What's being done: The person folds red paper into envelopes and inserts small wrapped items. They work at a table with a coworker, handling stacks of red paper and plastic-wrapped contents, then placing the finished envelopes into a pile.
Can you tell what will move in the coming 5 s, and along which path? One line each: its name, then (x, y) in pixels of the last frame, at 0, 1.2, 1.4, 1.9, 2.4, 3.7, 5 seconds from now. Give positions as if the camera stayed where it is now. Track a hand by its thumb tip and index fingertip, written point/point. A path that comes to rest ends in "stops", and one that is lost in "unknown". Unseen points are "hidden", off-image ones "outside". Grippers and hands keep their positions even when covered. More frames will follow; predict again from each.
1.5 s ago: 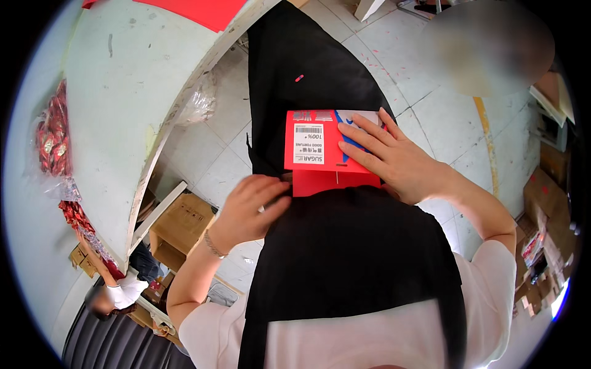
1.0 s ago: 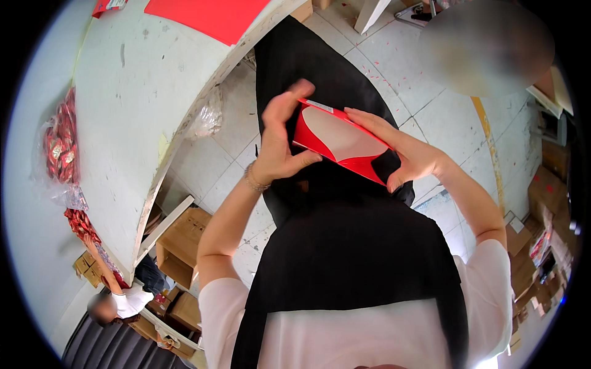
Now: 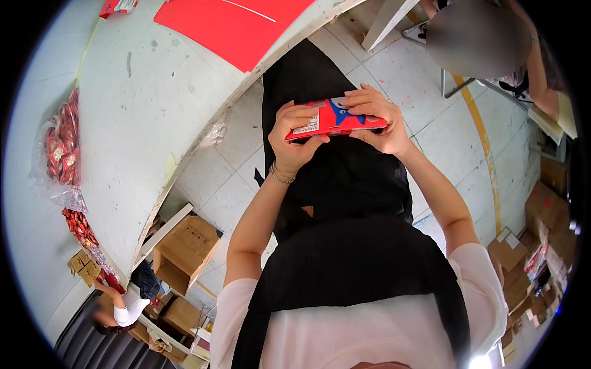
red printed paper sleeve with cartoon pattern: (334, 118) (367, 148) (358, 156) outside hidden hidden hidden
red printed paper sleeve with centre slit: (235, 20) (235, 20) (235, 20) (235, 20) (191, 8) (222, 89) (272, 197)
left hand: (324, 127)/(307, 120) (355, 149)/(348, 152) (342, 138)/(319, 140) (237, 76)/(207, 49) (204, 76)/(203, 64) (229, 119)/(204, 103) (251, 199)/(265, 169)
right hand: (351, 129)/(353, 113) (370, 155)/(367, 145) (380, 139)/(377, 130) outside (290, 20)/(291, 27) (346, 92)/(332, 79) (332, 132)/(318, 131)

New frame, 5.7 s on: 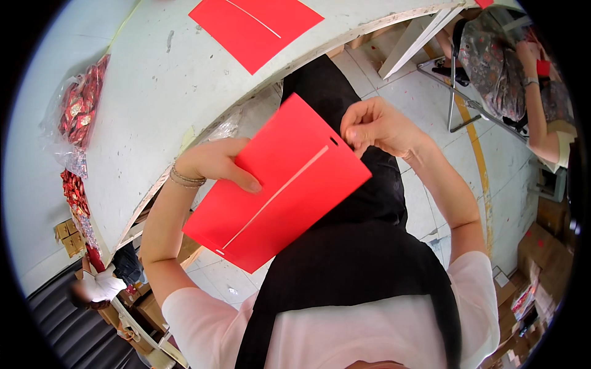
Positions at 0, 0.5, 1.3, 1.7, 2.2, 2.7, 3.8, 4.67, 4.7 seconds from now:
red printed paper sleeve with centre slit: (279, 189) (301, 121) (308, 151) (312, 160) (330, 172) (337, 188) (346, 200) stops
left hand: (258, 184)/(269, 171) (320, 152)/(321, 128) (324, 188)/(341, 174) (309, 194)/(307, 188) (334, 198)/(339, 182) (320, 156)/(321, 146) (323, 181)/(335, 175) (357, 230)/(360, 221) (351, 232)/(357, 221)
right hand: (346, 133)/(346, 133) (326, 141)/(328, 78) (340, 135)/(312, 101) (334, 149)/(341, 95) (356, 166)/(360, 109) (373, 176)/(386, 150) (352, 158)/(355, 153) (358, 185)/(353, 167) (361, 197)/(354, 172)

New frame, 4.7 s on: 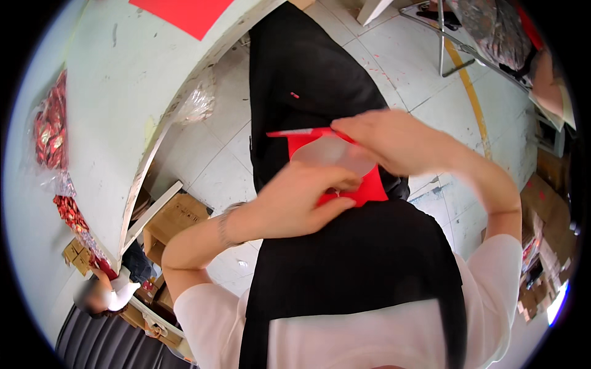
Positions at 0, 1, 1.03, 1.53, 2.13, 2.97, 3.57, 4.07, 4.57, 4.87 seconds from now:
red printed paper sleeve with centre slit: (334, 161) (331, 84) (331, 84) (333, 72) (338, 67) hidden hidden hidden hidden hidden
red printed paper sleeve with centre slit: (183, 13) (183, 13) (183, 13) (183, 13) (183, 13) outside outside outside outside outside
left hand: (348, 200)/(353, 188) (287, 66)/(278, 71) (296, 66)/(284, 70) (284, 49)/(278, 62) (312, 68)/(294, 65) (224, 35)/(212, 20) (237, 38)/(150, 32) (221, 4)/outside (251, 21)/outside (270, 28)/outside
right hand: (355, 157)/(342, 129) (346, 56)/(351, 51) (344, 55)/(349, 48) (322, 58)/(325, 35) (349, 78)/(341, 49) unknown

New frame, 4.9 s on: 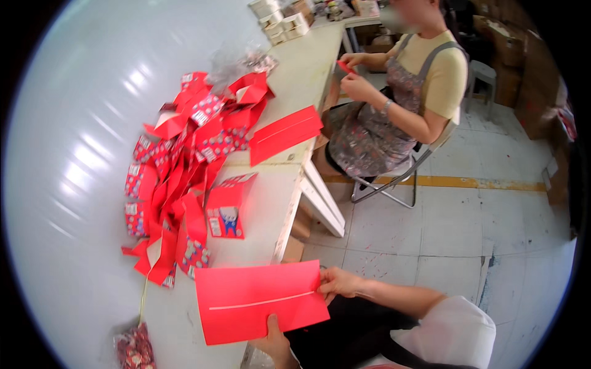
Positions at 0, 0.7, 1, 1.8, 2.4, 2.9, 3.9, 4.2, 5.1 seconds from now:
red printed paper sleeve with centre slit: (262, 302) (270, 310) (270, 311) (279, 307) (274, 302) (311, 295) (323, 327) (322, 329) (327, 322)
left hand: (270, 317)/(253, 309) (281, 320)/(255, 315) (283, 320)/(257, 316) (289, 317)/(267, 309) (275, 316)/(258, 307) (289, 306)/(283, 291) (312, 336)/(309, 329) (311, 338)/(309, 331) (316, 333)/(316, 323)
right hand: (318, 291)/(307, 290) (322, 289)/(309, 283) (321, 288)/(312, 284) (330, 290)/(318, 284) (336, 292)/(327, 293) (339, 297)/(328, 293) (347, 294)/(343, 292) (343, 294)/(341, 293) (342, 286)/(335, 283)

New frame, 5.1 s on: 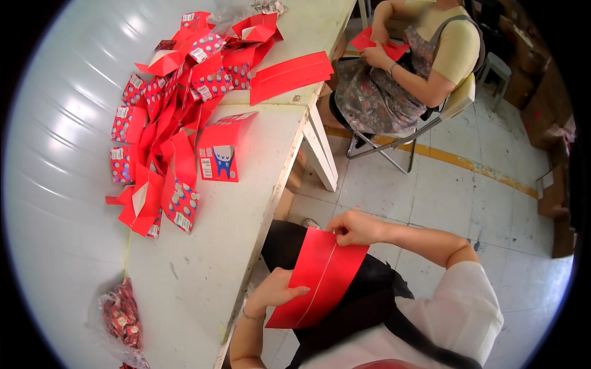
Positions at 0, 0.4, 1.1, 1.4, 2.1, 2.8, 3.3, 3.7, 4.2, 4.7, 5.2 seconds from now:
red printed paper sleeve with centre slit: (319, 280) (317, 292) (299, 223) (288, 223) (316, 257) (314, 255) (319, 270) (329, 278) (330, 278) (331, 280) (331, 285)
left hand: (308, 291)/(308, 279) (297, 299)/(298, 289) (287, 232)/(278, 221) (292, 245)/(286, 235) (327, 299)/(329, 275) (326, 278)/(321, 273) (334, 283)/(331, 270) (334, 281)/(330, 266) (339, 285)/(340, 269) (360, 272)/(354, 260) (346, 297)/(347, 284)
right hand: (340, 241)/(332, 238) (338, 252)/(338, 257) (350, 211)/(349, 194) (345, 208)/(348, 180) (328, 253)/(313, 227) (326, 246)/(318, 215) (329, 263)/(323, 224) (341, 267)/(336, 241) (324, 252)/(322, 240) (327, 264)/(317, 260) (345, 284)/(324, 277)

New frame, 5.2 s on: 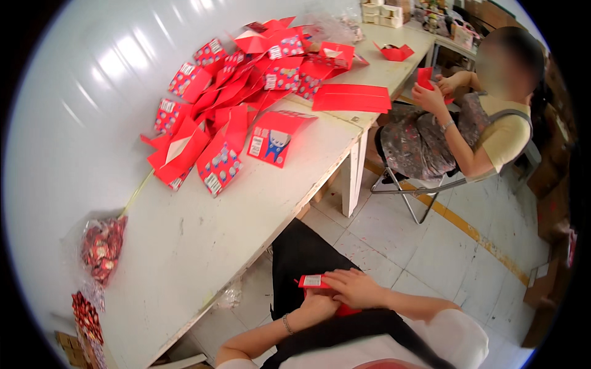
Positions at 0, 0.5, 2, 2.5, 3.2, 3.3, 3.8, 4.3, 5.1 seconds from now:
red printed paper sleeve with centre slit: (328, 291) (333, 277) (324, 268) (318, 283) (321, 292) (321, 292) (321, 293) (319, 306) (325, 306)
left hand: (335, 307)/(341, 295) (332, 301)/(340, 284) (330, 296)/(304, 254) (321, 310)/(301, 275) (322, 325)/(308, 297) (321, 324)/(307, 295) (313, 316)/(312, 285) (348, 307)/(351, 293) (343, 323)/(344, 317)
right hand: (341, 293)/(326, 279) (354, 261)/(335, 251) (305, 278)/(295, 276) (312, 298)/(301, 295) (299, 303)/(297, 305) (303, 307)/(299, 307) (327, 275)/(318, 266) (324, 294)/(324, 286) (326, 306)/(323, 304)

